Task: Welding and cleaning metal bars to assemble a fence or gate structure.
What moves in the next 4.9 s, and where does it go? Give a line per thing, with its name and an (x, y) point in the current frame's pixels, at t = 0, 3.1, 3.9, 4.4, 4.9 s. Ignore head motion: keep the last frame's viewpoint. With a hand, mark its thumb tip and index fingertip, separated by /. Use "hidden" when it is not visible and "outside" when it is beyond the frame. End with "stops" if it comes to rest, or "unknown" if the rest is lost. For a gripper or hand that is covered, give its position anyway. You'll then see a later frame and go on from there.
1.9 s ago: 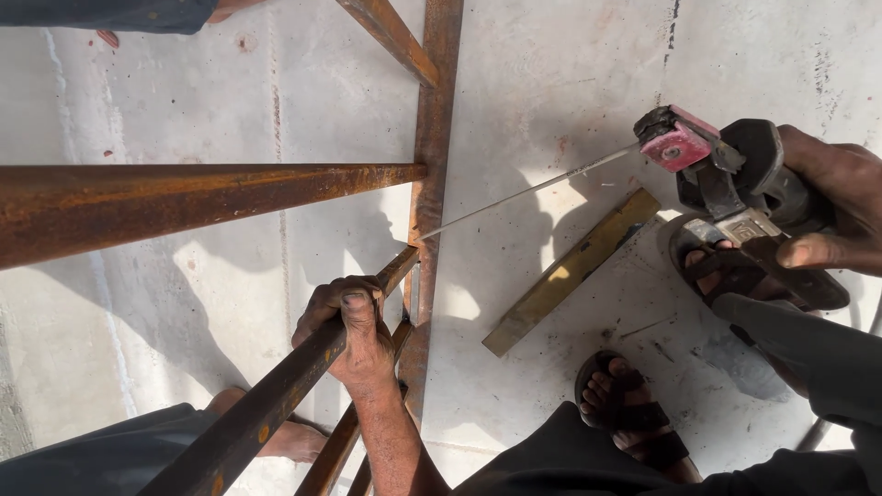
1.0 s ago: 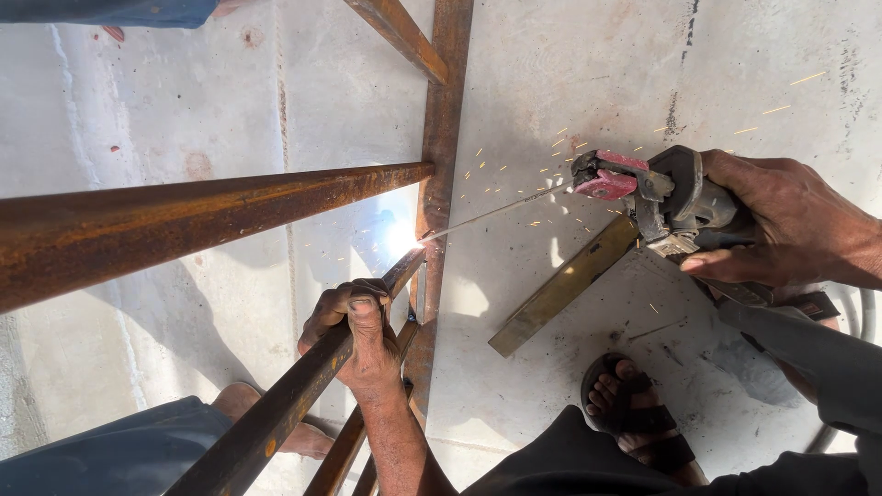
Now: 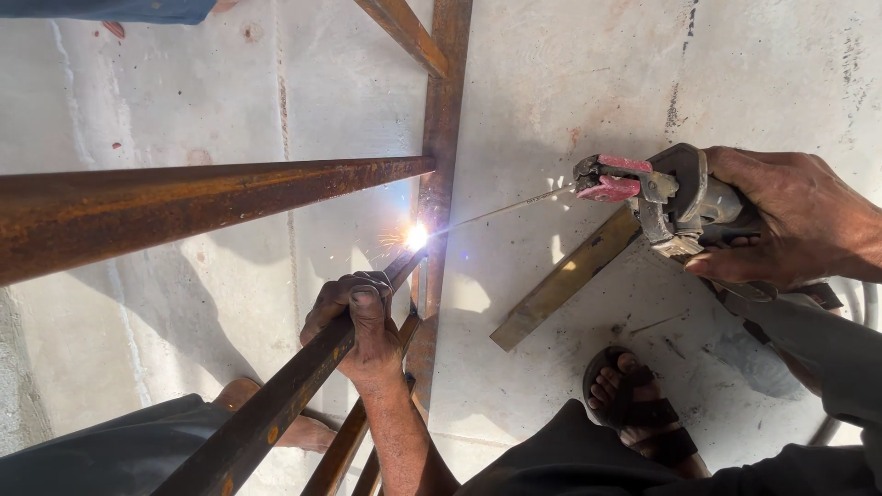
pink and black welding electrode holder with rod: (667, 197) hidden outside stops
flat metal bar with yellow and dark faces: (571, 276) (571, 276) (604, 150) (630, 55) (632, 52)
small metal spacer strip: (415, 287) (424, 296) (479, 216) (427, 205) (417, 211)
left hand: (364, 289)/(373, 289) (464, 312)/(420, 309) (483, 250)/(469, 236) (451, 217)/(420, 203) (433, 216)/(420, 216)

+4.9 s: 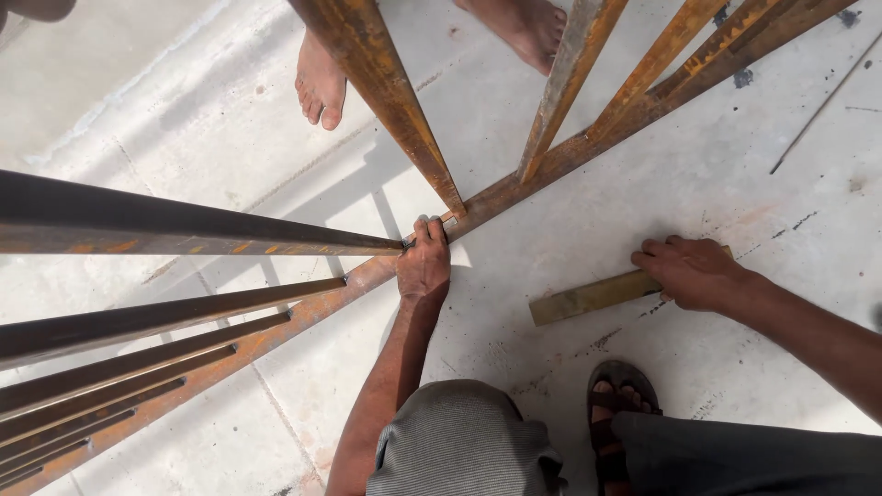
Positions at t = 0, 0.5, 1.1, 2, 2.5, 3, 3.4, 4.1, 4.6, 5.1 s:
flat metal bar with yellow and dark faces: (627, 287) (634, 293) (634, 293) (625, 290) (563, 289) (535, 278) (536, 277) (517, 269) (509, 279) (575, 298)
rusty square metal tube: (386, 94) (386, 94) (404, 82) (416, 88) (419, 96) (415, 107) (415, 107) (415, 107) (415, 107) (420, 96)
left hand: (437, 241)/(430, 232) (451, 240)/(415, 186) (492, 171)/(466, 197) (489, 170)/(459, 199) (490, 181)/(460, 203) (431, 259)/(433, 232) (431, 247)/(436, 231) (431, 247)/(435, 240) (436, 247)/(434, 234) (479, 204)/(463, 217)
right hand: (669, 292)/(639, 261) (507, 251)/(490, 211) (474, 213)/(457, 203) (580, 325)/(563, 272) (575, 279)/(561, 261) (537, 270)/(530, 235) (537, 269)/(531, 235) (508, 261)/(503, 233) (504, 262)/(500, 234) (569, 306)/(550, 265)

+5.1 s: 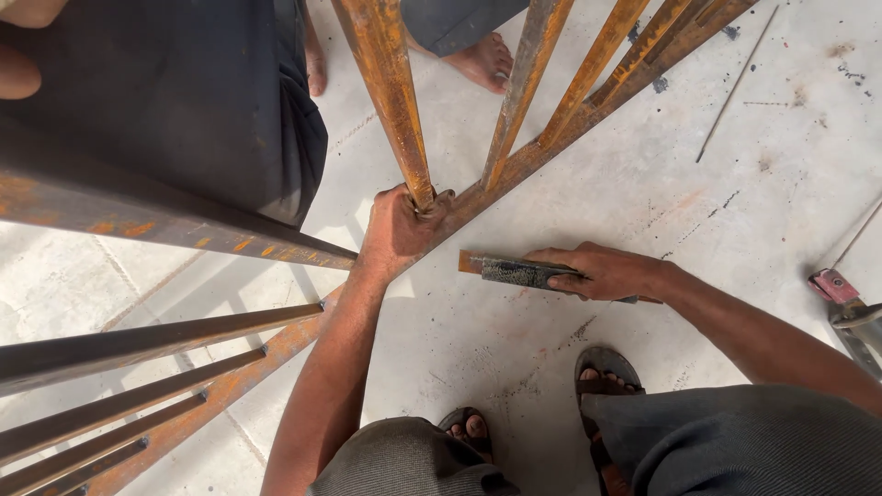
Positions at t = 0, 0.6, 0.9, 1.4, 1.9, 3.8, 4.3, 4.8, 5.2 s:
pink and black welding electrode holder with rod: (849, 310) (849, 310) (849, 310) hidden hidden hidden (666, 225) stops
flat metal bar with yellow and dark faces: (554, 276) (564, 267) (564, 265) (548, 232) (537, 248) (555, 285) stops
rusty square metal tube: (393, 96) (370, 97) (365, 99) (361, 102) (370, 110) (319, 152) (318, 170) (312, 176) (309, 178)
left hand: (454, 199)/(439, 215) (447, 228)/(430, 230) (448, 214)/(430, 217) (450, 217)/(421, 198) (451, 217)/(419, 191) (445, 142)/(419, 124) stops
right hand: (548, 289)/(524, 256) (564, 286)/(537, 253) (567, 278)/(535, 250) (538, 236)/(510, 226) (525, 241)/(501, 228) unknown

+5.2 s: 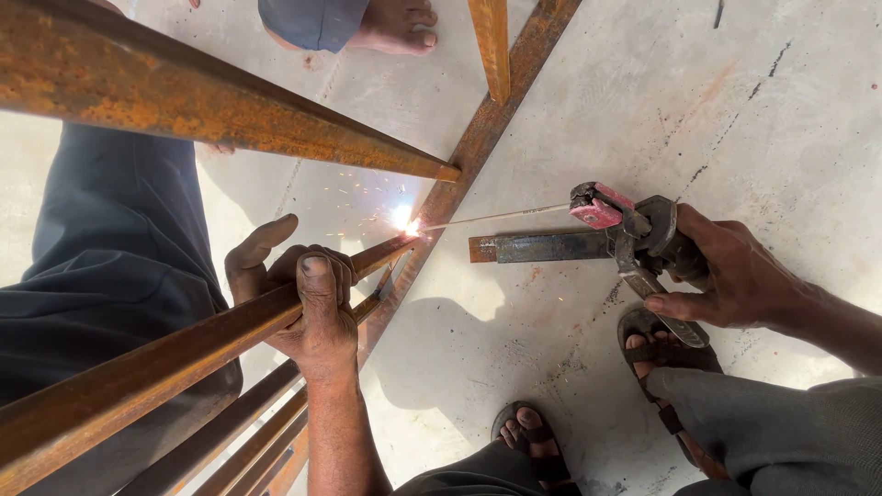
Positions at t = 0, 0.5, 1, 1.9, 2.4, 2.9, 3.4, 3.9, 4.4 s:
pink and black welding electrode holder with rod: (642, 237) (641, 235) (651, 237) (709, 228) hidden hidden hidden hidden outside
small metal spacer strip: (383, 280) (383, 280) (383, 280) (383, 280) (383, 280) (383, 280) (405, 277) (445, 221) (424, 216)
rusty square metal tube: (200, 349) (198, 351) (198, 353) (225, 340) (196, 323) stops
left hand: (315, 253)/(285, 230) (316, 250)/(285, 227) (318, 254)/(285, 231) (337, 276)/(278, 235) (527, 405)/(537, 405) (524, 322)/(510, 307) (414, 288)/(403, 277) (462, 225)/(448, 194) (448, 218)/(439, 210)
right hand: (642, 305)/(638, 225) (644, 304)/(644, 228) (649, 309)/(648, 228) (720, 299)/(711, 205) unknown

